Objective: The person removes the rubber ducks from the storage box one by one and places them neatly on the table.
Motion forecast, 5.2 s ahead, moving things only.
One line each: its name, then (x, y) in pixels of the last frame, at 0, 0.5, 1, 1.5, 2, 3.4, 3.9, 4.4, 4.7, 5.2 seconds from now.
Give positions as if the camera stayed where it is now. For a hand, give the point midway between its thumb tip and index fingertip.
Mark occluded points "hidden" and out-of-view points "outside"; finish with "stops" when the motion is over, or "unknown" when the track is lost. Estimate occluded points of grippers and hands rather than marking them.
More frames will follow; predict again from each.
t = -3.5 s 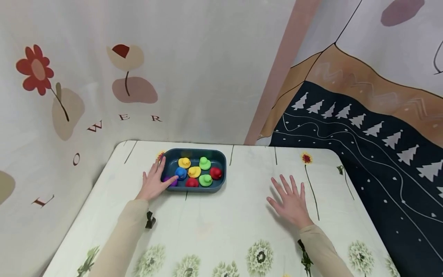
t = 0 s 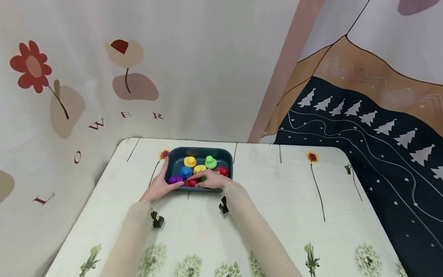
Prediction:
red rubber duck: (192, 182) (193, 183) (194, 180) (198, 176) (212, 174) (249, 167) (253, 169) stops
right hand: (184, 184) (185, 183) (187, 179) (192, 175) (206, 172) (244, 164) (249, 166) (250, 167) (250, 166) (250, 162)

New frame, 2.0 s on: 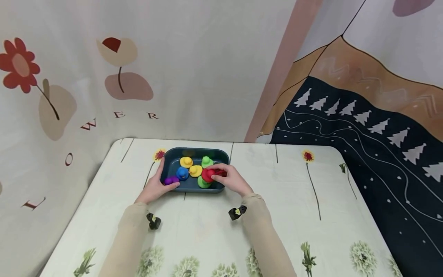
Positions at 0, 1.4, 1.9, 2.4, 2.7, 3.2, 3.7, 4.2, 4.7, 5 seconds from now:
red rubber duck: (208, 175) (246, 167) (250, 169) stops
right hand: (202, 173) (241, 164) (245, 166) (246, 166) (246, 166) (247, 162) (242, 162) (227, 169) (210, 174) (200, 175)

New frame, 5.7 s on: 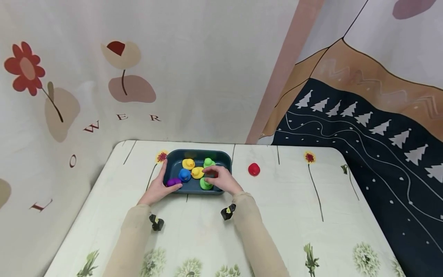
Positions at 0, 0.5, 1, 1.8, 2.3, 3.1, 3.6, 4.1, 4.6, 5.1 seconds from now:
green rubber duck: (206, 184) (204, 184) (201, 184) (197, 184) (200, 181) (212, 175) (221, 176) (234, 175) (249, 176) (261, 175)
right hand: (197, 176) (195, 181) (192, 186) (189, 184) (192, 181) (205, 174) (214, 174) (228, 173) (244, 175) (257, 174)

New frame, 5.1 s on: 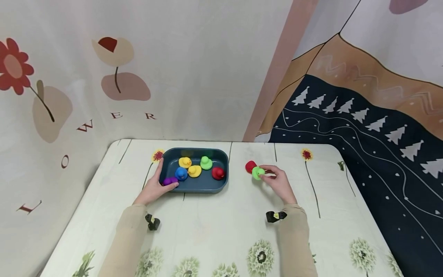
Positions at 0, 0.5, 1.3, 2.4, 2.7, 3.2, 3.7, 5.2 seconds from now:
green rubber duck: (258, 173) (263, 172) (265, 167) stops
right hand: (254, 172) (259, 170) (262, 166) (262, 163) (263, 159) (254, 152) (239, 158) (187, 171)

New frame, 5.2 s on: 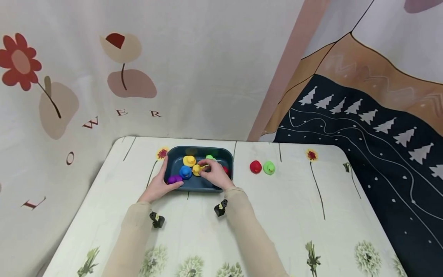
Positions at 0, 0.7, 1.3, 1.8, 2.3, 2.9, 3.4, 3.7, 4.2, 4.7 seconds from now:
yellow rubber duck: (197, 170) (197, 170) (198, 172) (198, 172) (203, 171) (212, 173) (219, 176) (225, 174) (238, 172) (256, 169)
right hand: (191, 169) (188, 169) (187, 173) (189, 172) (196, 169) (207, 173) (214, 176) (219, 174) (233, 171) (251, 169)

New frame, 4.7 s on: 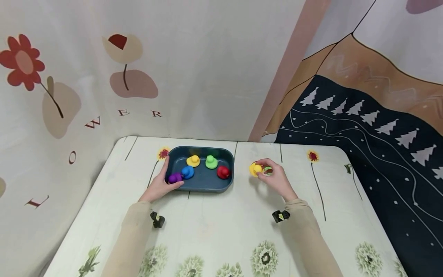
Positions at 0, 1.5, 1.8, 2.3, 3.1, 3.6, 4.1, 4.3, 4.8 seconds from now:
yellow rubber duck: (256, 169) (284, 170) stops
right hand: (251, 169) (281, 169) (280, 169) (280, 170) (281, 164) (269, 161) (248, 167) (242, 168) (224, 171)

